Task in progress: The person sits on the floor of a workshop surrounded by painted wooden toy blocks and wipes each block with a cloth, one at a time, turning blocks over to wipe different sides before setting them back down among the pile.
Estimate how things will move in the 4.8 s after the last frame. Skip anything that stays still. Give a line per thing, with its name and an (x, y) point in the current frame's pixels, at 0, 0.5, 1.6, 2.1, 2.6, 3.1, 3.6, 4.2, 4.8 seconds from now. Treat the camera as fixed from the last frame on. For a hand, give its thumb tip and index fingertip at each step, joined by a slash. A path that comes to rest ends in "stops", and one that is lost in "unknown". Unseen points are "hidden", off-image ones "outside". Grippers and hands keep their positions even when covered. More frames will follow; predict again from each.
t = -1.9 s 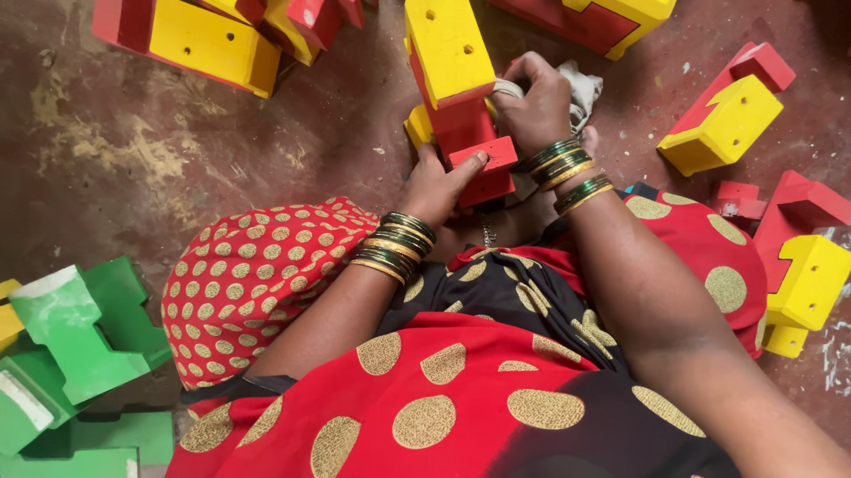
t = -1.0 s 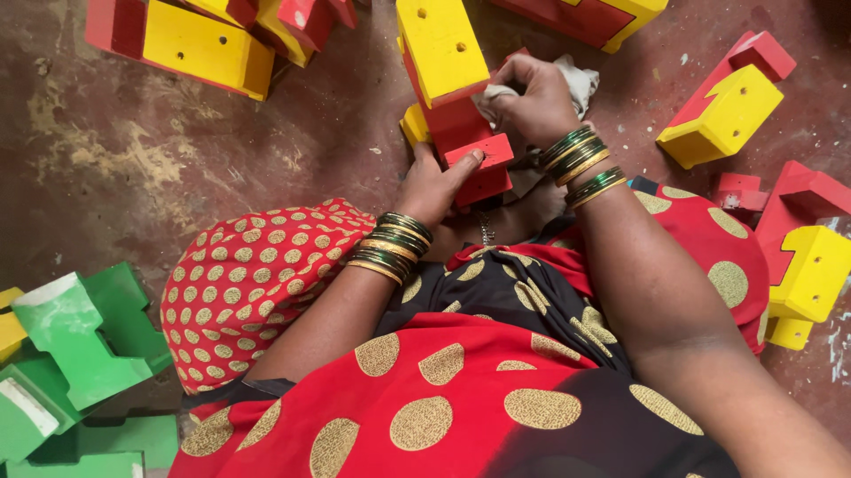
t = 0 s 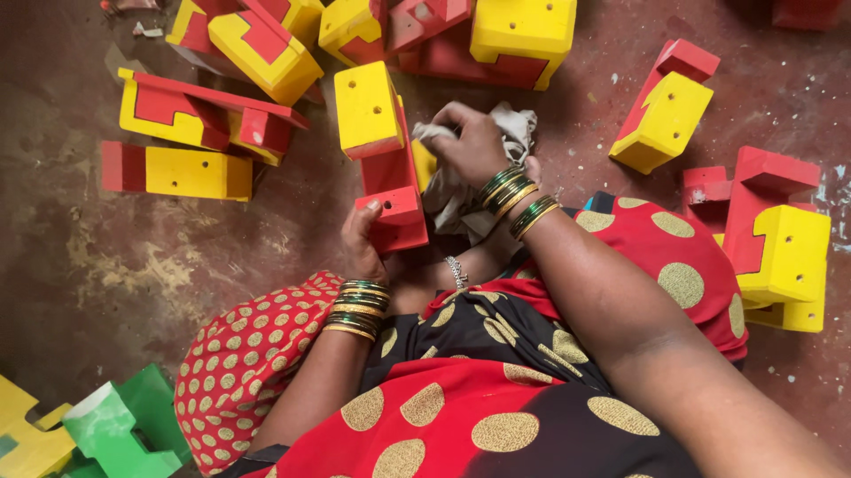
red and yellow wooden toy truck: (380, 153) (374, 160) (460, 193) (419, 235) (416, 246) (370, 247) (413, 270) (389, 256) (408, 269)
light grey cloth: (479, 166) (484, 204) stops
left hand: (368, 206)/(380, 198) (370, 218)/(377, 195) (401, 219)/(397, 179) (342, 228)/(408, 198) (352, 242)/(411, 205) (321, 242)/(371, 198) (381, 232)/(422, 224) (356, 227)/(397, 206) (373, 230)/(420, 215)
right hand: (425, 136)/(434, 130) (438, 154)/(433, 117) (458, 211)/(445, 198) (437, 257)/(433, 231) (459, 292)/(487, 224) (395, 295)/(389, 222) (483, 222)/(456, 167) (427, 277)/(417, 224) (439, 265)/(416, 241)

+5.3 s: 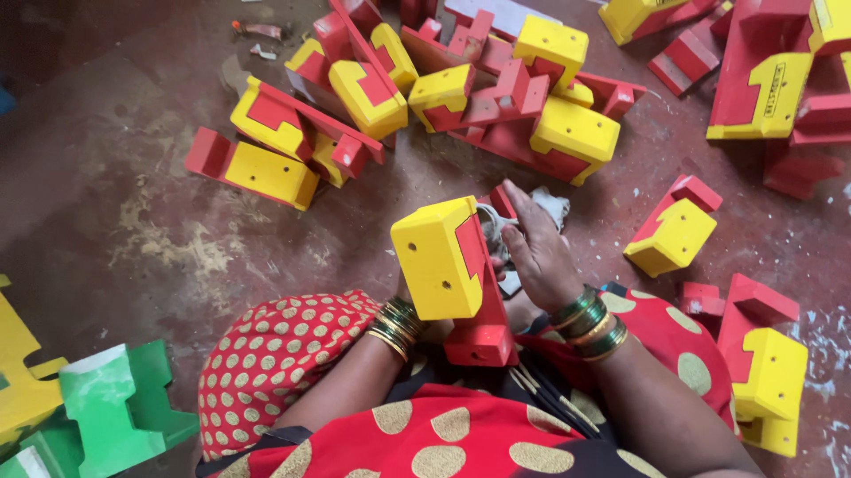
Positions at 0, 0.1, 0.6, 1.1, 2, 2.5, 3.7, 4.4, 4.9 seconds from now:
red and yellow wooden toy truck: (452, 276) (447, 265) (399, 244) (409, 247) (462, 215) (494, 193) (766, 225) (728, 211) (720, 217)
left hand: (432, 225)/(481, 230) (426, 220)/(475, 215) (406, 216)/(455, 194) (378, 215)/(428, 194) (451, 237)/(448, 185) (449, 223)/(445, 187) (469, 245)/(487, 217) (450, 230)/(464, 202) (465, 229)/(468, 210)
right hand: (506, 228)/(510, 186) (505, 229)/(506, 192) (490, 250)/(514, 180) (474, 290)/(490, 212) (486, 273)/(514, 197) (488, 271)/(512, 193) (737, 222)/(810, 219) (656, 230)/(750, 188) (655, 228)/(736, 183)

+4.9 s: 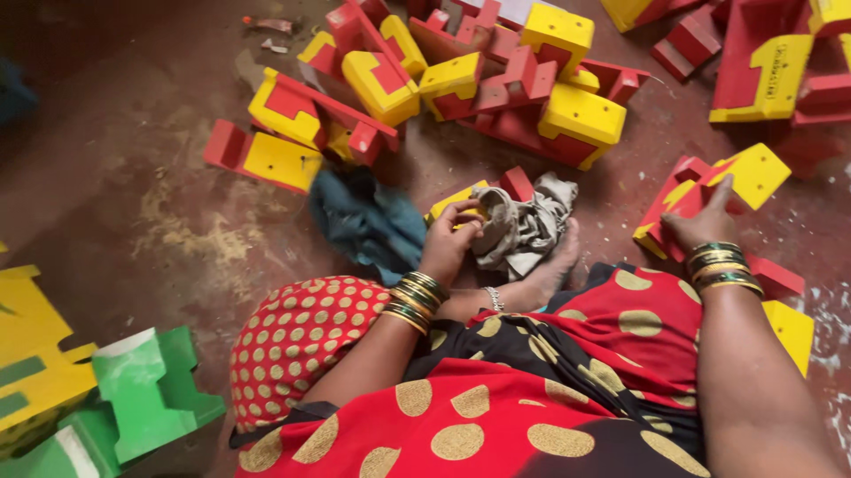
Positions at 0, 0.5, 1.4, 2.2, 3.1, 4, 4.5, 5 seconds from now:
light grey cloth: (525, 226) (525, 226) (548, 172) (210, 188) (272, 232) stops
teal blue cloth: (368, 223) (394, 230) (370, 221) (370, 221) (370, 221) (552, 166) (548, 184) (533, 232)
left hand: (476, 219)/(478, 200) (374, 196)/(344, 174) (458, 200)/(439, 168) (162, 182)/(195, 157) (249, 193)/(177, 177) (534, 50)/(543, 62) (519, 83)/(531, 83) (453, 144)/(439, 126)
right hand: (661, 213)/(739, 167) (561, 228)/(565, 184) (579, 181)/(582, 151) (516, 205)/(508, 202) (493, 230)/(487, 225) (507, 220)/(494, 180) (579, 198)/(576, 134) (593, 151)/(575, 180)

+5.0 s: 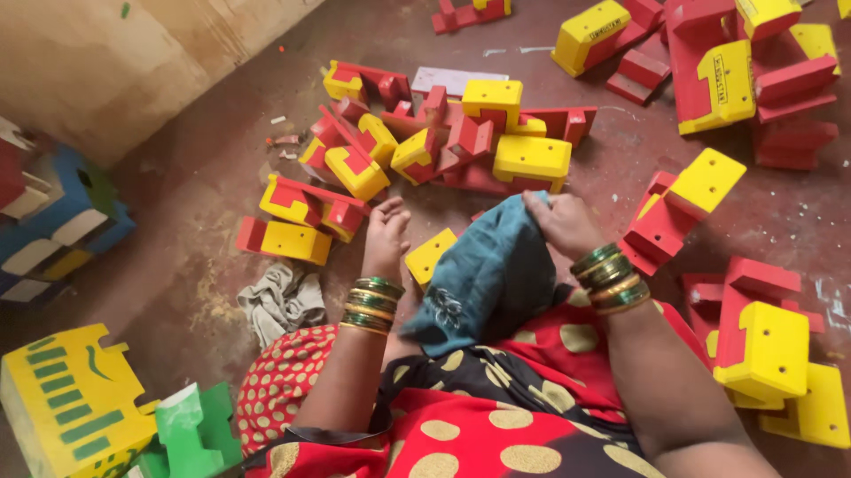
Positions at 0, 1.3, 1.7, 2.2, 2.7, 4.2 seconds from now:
teal blue cloth: (489, 272) (456, 254) (441, 294) (437, 248) (485, 225) (451, 263)
left hand: (405, 210)/(398, 196) (417, 254)/(438, 248) (428, 277)/(439, 265) (432, 276)/(420, 254) (449, 263)/(407, 228) (433, 260)/(455, 252)
right hand: (525, 193)/(522, 220) (475, 255)/(465, 238) (437, 334)/(431, 271) (442, 266)/(419, 235) (483, 212)/(488, 188) (437, 282)/(438, 239)

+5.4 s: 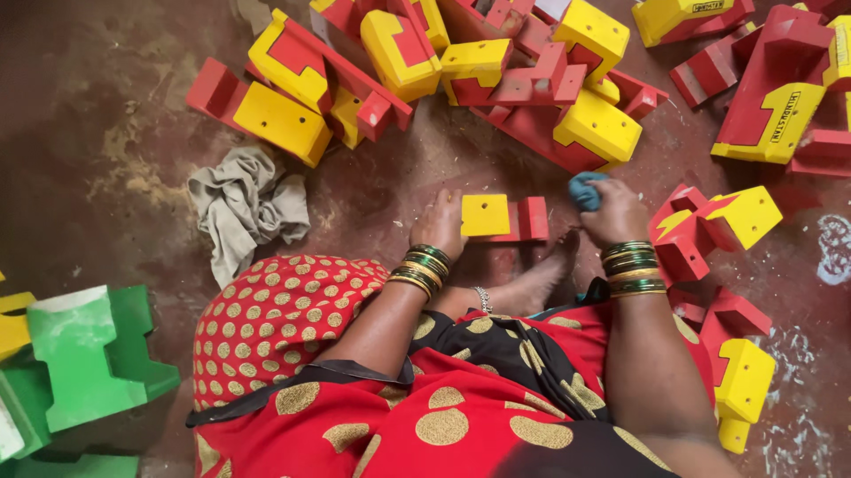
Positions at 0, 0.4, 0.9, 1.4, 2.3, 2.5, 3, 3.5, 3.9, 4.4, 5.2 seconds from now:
teal blue cloth: (586, 191) (533, 198) (553, 234) (618, 295) (591, 274) (534, 279) (446, 244) (459, 238) (453, 239) stops
red and yellow wooden toy truck: (738, 358) (738, 358) (738, 358) (738, 358) (738, 358) (738, 358) (738, 358) (744, 337) (754, 274) (739, 312) (739, 312)
red and yellow wooden toy truck: (672, 315) (672, 315) (672, 315) (672, 315) (672, 315) (672, 315) (672, 315) (672, 315) (678, 330) (686, 350) (753, 382)
left hand: (460, 234)/(457, 198) (447, 223)/(436, 175) (496, 272)/(499, 247) (481, 292)/(465, 270) (489, 288)/(480, 260) (500, 268)/(496, 241) (447, 221)/(455, 215) (463, 225)/(463, 221) (459, 227)/(459, 221) (462, 231)/(462, 226) (464, 235)/(462, 227)
right hand: (586, 208)/(585, 180) (533, 218)/(533, 188) (547, 263)/(554, 219) (600, 323)/(624, 280) (586, 286)/(594, 242) (524, 292)/(537, 250) (659, 314)/(690, 292) (709, 345)/(780, 336) (705, 259)/(764, 262) (697, 386)/(717, 354) (745, 409)/(800, 393)

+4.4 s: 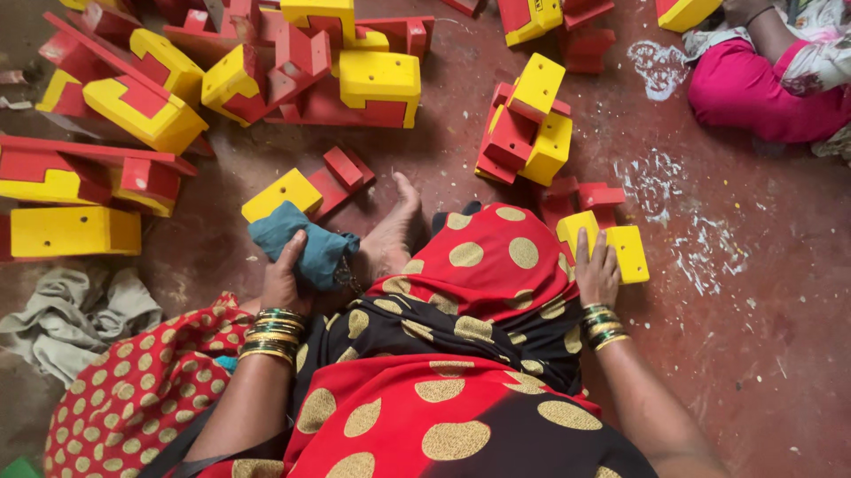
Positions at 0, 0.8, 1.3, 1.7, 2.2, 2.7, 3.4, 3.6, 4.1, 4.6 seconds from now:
teal blue cloth: (303, 246) (305, 249) (304, 251) (308, 248) (308, 246) (306, 240) (308, 252) (354, 228) (444, 172) (432, 172)
red and yellow wooden toy truck: (572, 222) (618, 219) (568, 126) (558, 137) (558, 137) (558, 137) hidden hidden hidden hidden
red and yellow wooden toy truck: (617, 236) (617, 236) (617, 236) (610, 233) (626, 156) (580, 100) (573, 116) stops
left hand: (299, 235)/(306, 230) (302, 238)/(306, 230) (300, 241)/(305, 234) (306, 238)/(311, 231) (304, 235)/(310, 228) (304, 231)/(310, 223) (322, 248)/(323, 228) (317, 230)/(336, 212) (360, 263)/(352, 245) (376, 279)/(372, 271)
right hand: (588, 247)/(583, 212) (619, 245)/(648, 208) (547, 140)/(580, 113) (595, 245)/(654, 211) (616, 181)/(665, 157) (564, 124)/(614, 90) (332, 311)/(300, 242) (369, 252)/(365, 198) (455, 186)/(462, 158) (443, 180)/(440, 151)

